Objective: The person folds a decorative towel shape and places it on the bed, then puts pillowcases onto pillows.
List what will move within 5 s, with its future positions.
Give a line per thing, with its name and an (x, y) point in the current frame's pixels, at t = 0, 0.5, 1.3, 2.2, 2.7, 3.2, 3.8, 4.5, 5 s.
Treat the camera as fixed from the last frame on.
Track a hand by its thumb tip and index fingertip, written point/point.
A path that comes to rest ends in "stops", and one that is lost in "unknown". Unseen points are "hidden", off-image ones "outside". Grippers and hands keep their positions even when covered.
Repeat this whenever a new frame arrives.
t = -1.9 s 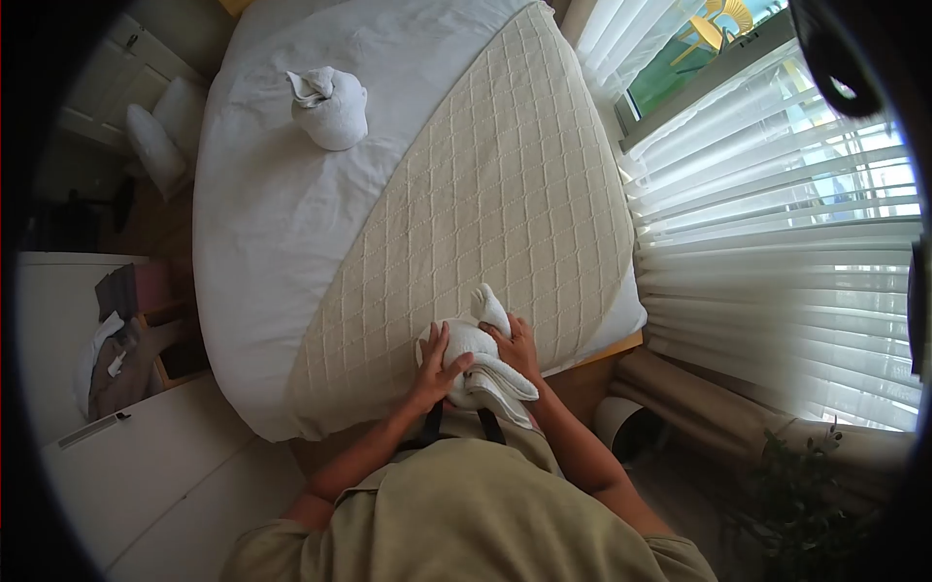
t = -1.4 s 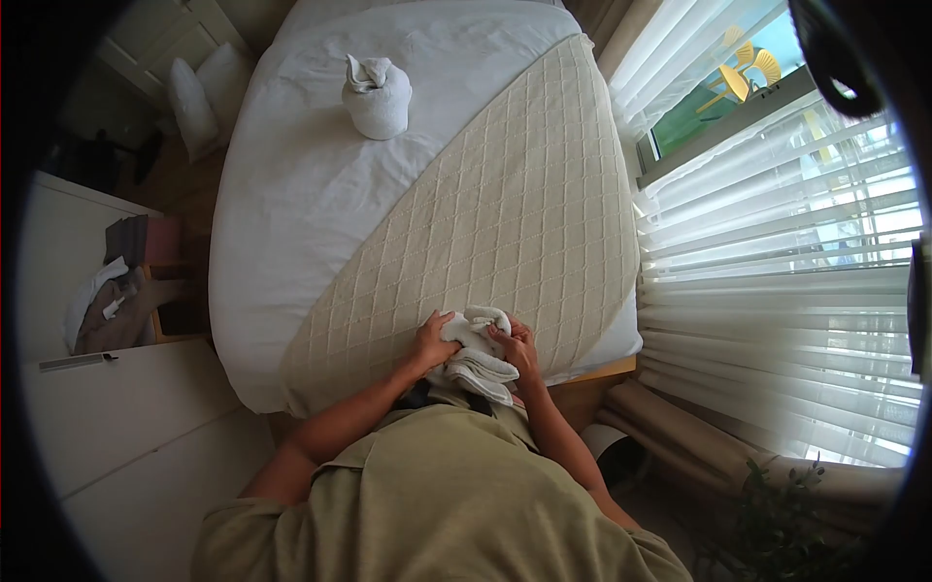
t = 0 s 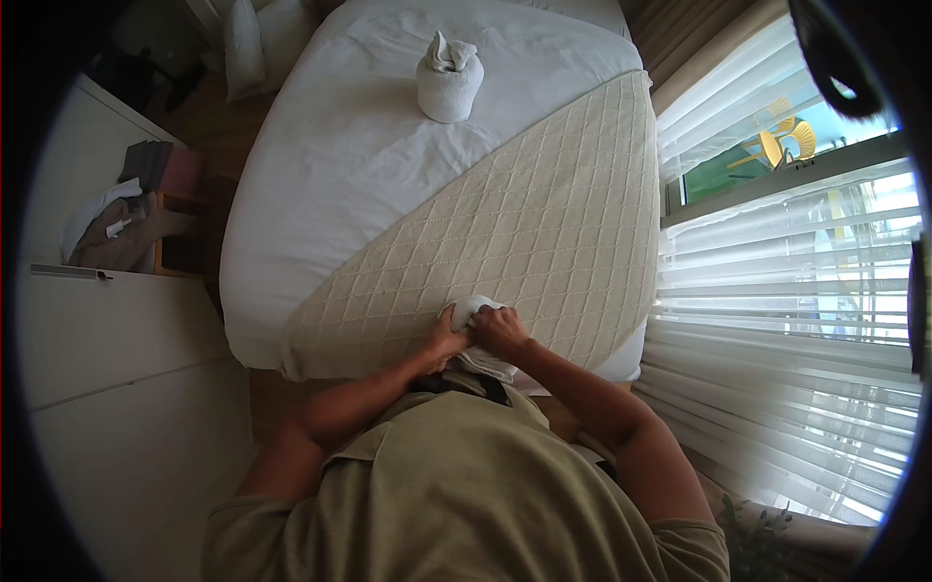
white bath towel: (479, 333) (479, 342) (477, 334) (476, 336) (470, 337) (479, 336) (468, 334) (482, 314) (476, 328)
left hand: (473, 334)/(459, 302) (471, 343)/(456, 307) (469, 334)/(454, 304) (465, 312)/(456, 308) (463, 316)/(453, 315) (462, 328)/(458, 295) (460, 337)/(455, 300) (468, 333)/(459, 305) (491, 292)/(488, 277)
right hand: (478, 331)/(481, 330) (481, 339)/(477, 327) (477, 339)/(476, 321) (476, 328)/(471, 318) (467, 326)/(468, 318) (473, 340)/(470, 318) (466, 337)/(465, 319) (505, 338)/(498, 333) (482, 350)/(476, 346)

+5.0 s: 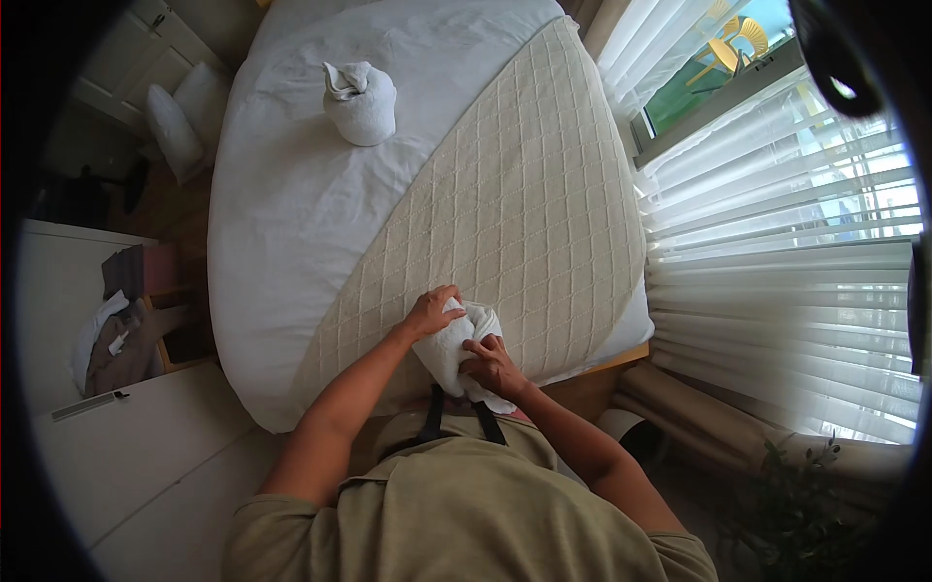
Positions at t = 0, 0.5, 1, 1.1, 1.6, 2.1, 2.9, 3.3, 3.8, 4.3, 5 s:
white bath towel: (459, 349) (456, 358) (480, 262) (482, 269) (488, 278) (489, 270) (486, 256) (489, 246) (483, 230) (496, 217) (495, 203)
left hand: (464, 308)/(458, 293) (450, 325)/(434, 315) (456, 345)/(458, 319) (454, 354)/(455, 329) (462, 349)/(485, 334) (469, 303)/(484, 285) (465, 274)/(456, 271) (461, 246)/(454, 255) (464, 271)/(458, 231) (470, 237)/(477, 213) (496, 232)/(490, 179)
right hand: (471, 371)/(463, 369) (465, 354)/(485, 308) (493, 287)/(494, 250) (490, 350)/(477, 299) (525, 354)/(523, 336) (489, 339)/(486, 320) (487, 300)/(483, 288) (476, 287)/(468, 254) (495, 267)/(481, 245) (497, 250)/(489, 203) (503, 219)/(500, 192)

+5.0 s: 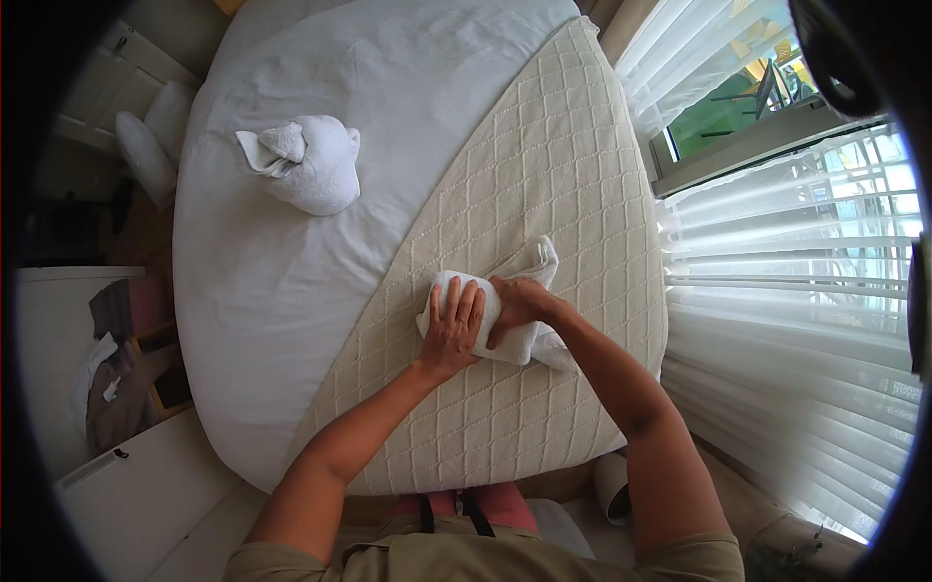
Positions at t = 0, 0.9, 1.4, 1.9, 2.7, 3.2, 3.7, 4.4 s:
white bath towel: (488, 314) (462, 515) (455, 528) (453, 522) (455, 506) (451, 497) (451, 496) (440, 499)
left hand: (488, 350)/(480, 288) (445, 516)/(447, 477) (444, 517)/(441, 491) (442, 489)/(434, 477) (442, 495)/(447, 481) (445, 490)/(427, 467) (446, 484)/(425, 459) (441, 487)/(419, 462)
right hand: (497, 341)/(495, 289) (476, 485)/(482, 466) (472, 504)/(465, 497) (461, 519)/(451, 509) (450, 507)/(450, 485) (435, 499)/(433, 467) (431, 495)/(423, 469) (440, 512)/(437, 500)

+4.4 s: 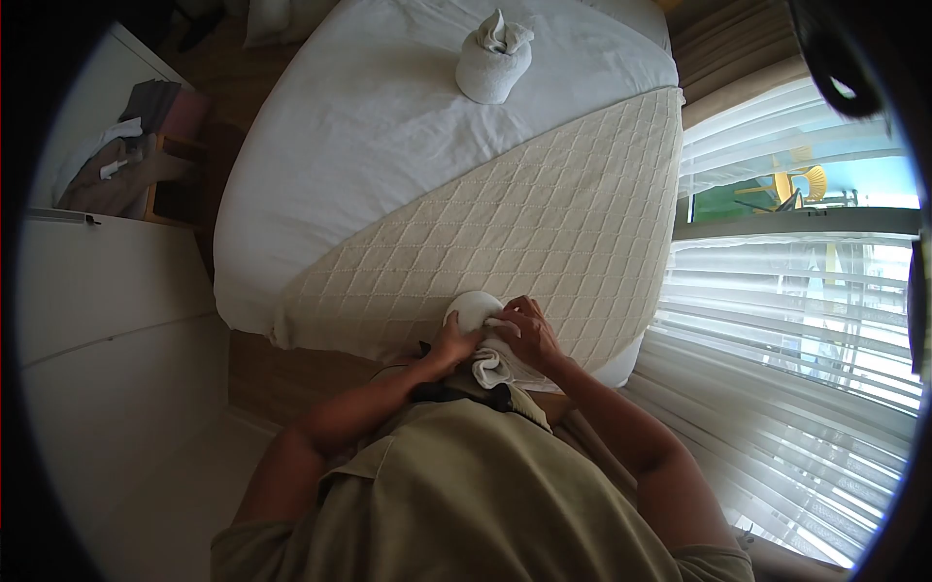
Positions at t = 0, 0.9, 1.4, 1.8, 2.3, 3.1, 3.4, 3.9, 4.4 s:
left hand: (481, 326)/(457, 308) (469, 319)/(449, 298) (476, 324)/(459, 296) (472, 326)/(462, 298) (470, 323)/(460, 294) (477, 324)/(464, 293) (477, 323)/(463, 292) (474, 314)/(467, 291) (480, 321)/(476, 297)
right hand: (496, 327)/(499, 314) (467, 312)/(469, 309) (488, 319)/(494, 304) (481, 322)/(496, 294) (479, 315)/(495, 287) (494, 338)/(484, 318) (485, 320)/(481, 312) (482, 309)/(481, 308) (489, 317)/(487, 315)

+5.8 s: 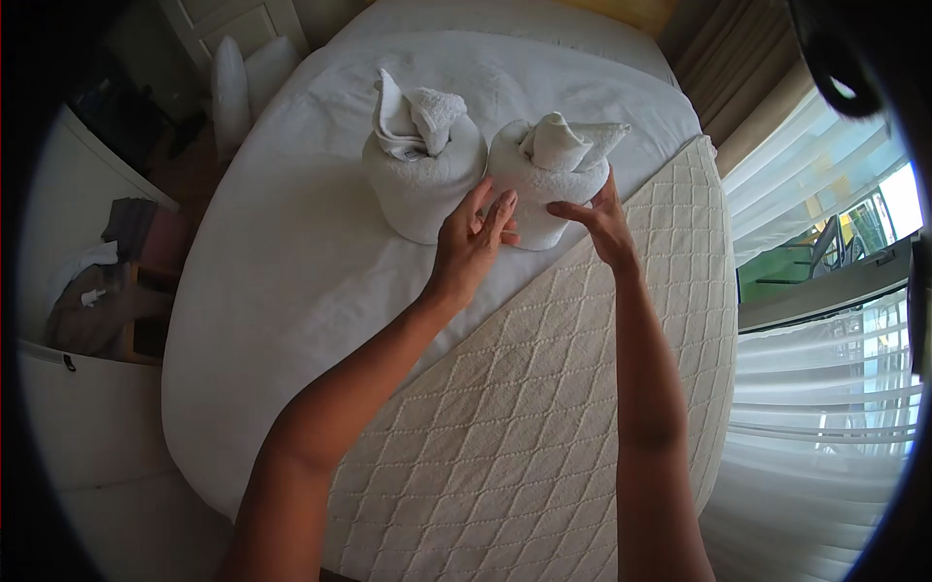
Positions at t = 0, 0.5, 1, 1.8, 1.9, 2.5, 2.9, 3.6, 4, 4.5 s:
white bath towel: (546, 182) (544, 179) (534, 187) (534, 187) (534, 187) (534, 187) (538, 186) (533, 186) (511, 185) (531, 187)
white rolled decorative towel: (424, 169) (425, 170) (411, 175) (395, 176) (397, 174) (399, 173) (399, 173) (399, 173) (399, 173) (425, 173)
left hand: (515, 194)/(494, 177) (441, 219)/(393, 167) (408, 162)/(348, 119) (424, 93)/(396, 83) (414, 86)/(400, 86) (425, 80)/(409, 45) (541, 134)/(537, 94) (532, 109)/(523, 89) (456, 195)/(440, 151) (447, 208)/(389, 168)
right hand: (550, 206)/(577, 149) (519, 234)/(559, 188) (440, 138)/(482, 87) (421, 61)/(443, 29) (428, 102)/(445, 44) (611, 81)/(622, 65) (585, 129)/(596, 131) (583, 127)/(594, 134) (633, 171)/(649, 147) (517, 223)/(564, 183)

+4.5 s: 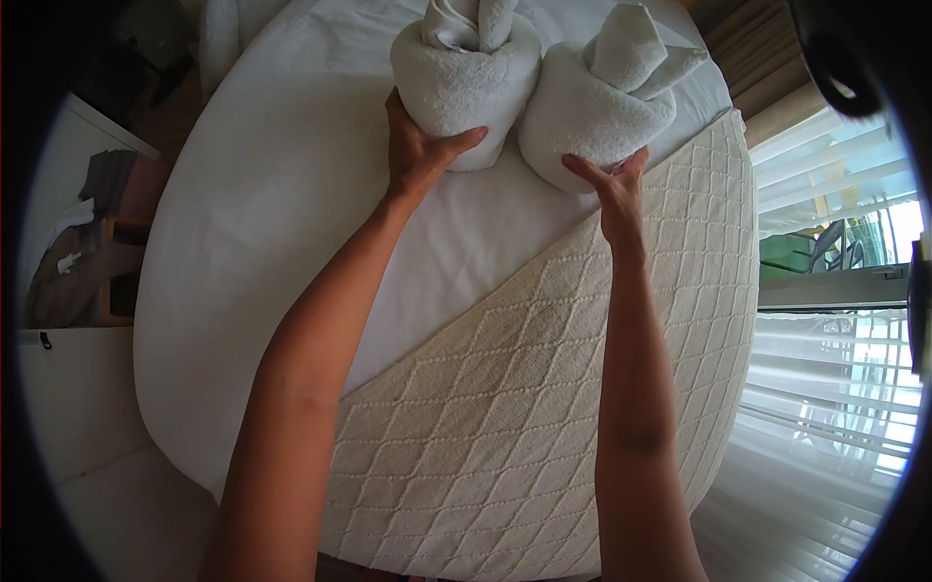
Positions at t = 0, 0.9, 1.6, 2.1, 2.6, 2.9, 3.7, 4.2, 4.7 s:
cream diamond-knit blanket: (561, 364) (561, 364) (535, 444) (563, 443) stops
left hand: (488, 128)/(412, 79) (334, 413)/(333, 407) (219, 493)/(211, 489) (179, 505)/(180, 505) (92, 480)/(93, 477) (77, 426)/(78, 423) (86, 251)/(89, 249) (118, 125)/(122, 123) outside
right hand: (568, 157)/(620, 123) (493, 468)/(496, 436) outside/(350, 579) (226, 534)/(197, 508) (200, 501)/(180, 466) (156, 458)/(146, 417) (124, 371)/(132, 354) (132, 206)/(141, 203) (213, 81)/(224, 73)

